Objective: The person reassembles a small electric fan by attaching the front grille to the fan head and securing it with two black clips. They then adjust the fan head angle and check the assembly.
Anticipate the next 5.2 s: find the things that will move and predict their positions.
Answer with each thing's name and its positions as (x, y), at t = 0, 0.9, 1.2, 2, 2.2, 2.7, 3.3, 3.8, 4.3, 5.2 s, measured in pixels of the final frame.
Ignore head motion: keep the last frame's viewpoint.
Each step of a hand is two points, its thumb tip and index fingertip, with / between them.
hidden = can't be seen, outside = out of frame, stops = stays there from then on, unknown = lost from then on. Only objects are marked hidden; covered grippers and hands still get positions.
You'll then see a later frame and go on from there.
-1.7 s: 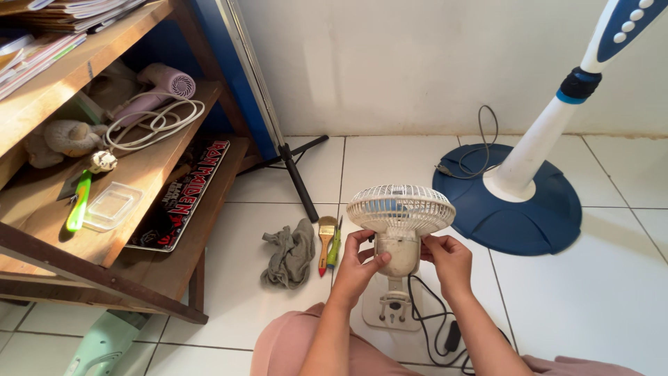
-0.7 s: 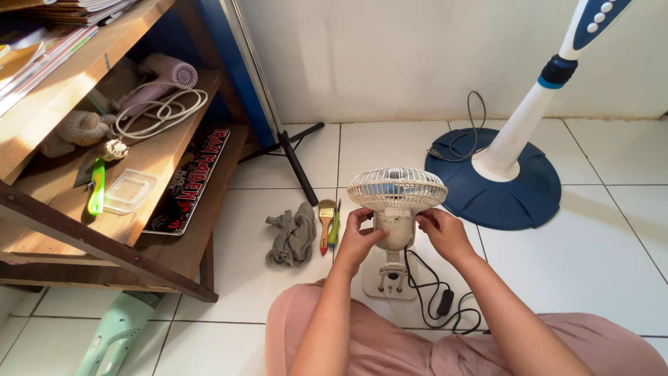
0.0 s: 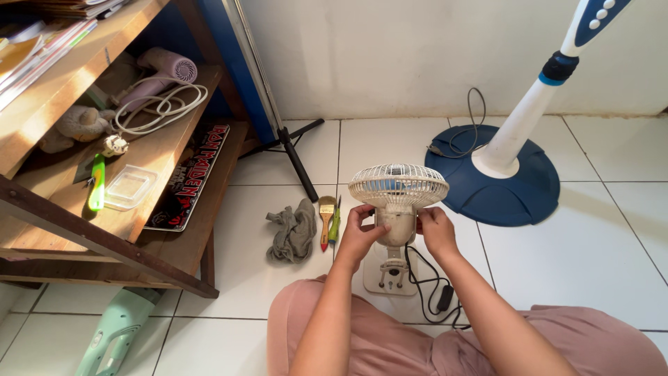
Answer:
left hand: (388, 227)/(371, 207) (372, 215)/(372, 207) (372, 210)/(372, 209) (373, 211)/(370, 207) (372, 216)/(370, 207) (371, 208)/(370, 210) (369, 217)/(370, 207) (372, 214)/(370, 208) (370, 209)/(366, 208) (373, 216)/(370, 208)
right hand: (419, 208)/(419, 213) (386, 216)/(419, 209) stops

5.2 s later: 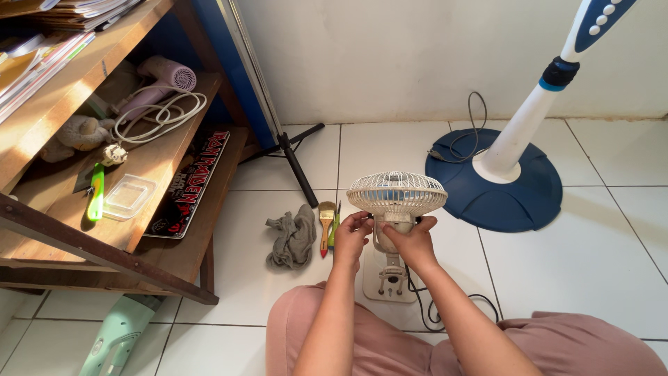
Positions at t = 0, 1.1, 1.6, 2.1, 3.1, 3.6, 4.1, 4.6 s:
right hand: (383, 226)/(416, 217) (382, 226)/(415, 217) (382, 226)/(415, 217) (382, 225)/(415, 218) (435, 229)/(439, 226) (519, 320)/(514, 315) (511, 344)/(527, 331) (513, 363)/(492, 345)

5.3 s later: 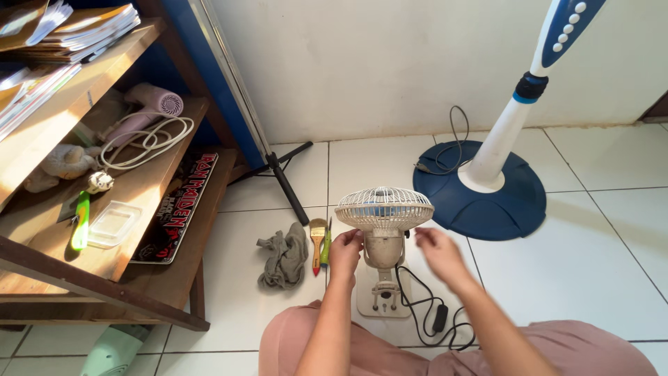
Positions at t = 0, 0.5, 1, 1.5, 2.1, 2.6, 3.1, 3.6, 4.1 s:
right hand: (419, 234)/(418, 229) (409, 238)/(414, 232) (412, 234)/(409, 234) (410, 233)/(409, 234) (409, 231)/(409, 235) (410, 230)/(408, 235) (410, 229)/(407, 235) (408, 231)/(403, 238) (408, 232)/(402, 237)

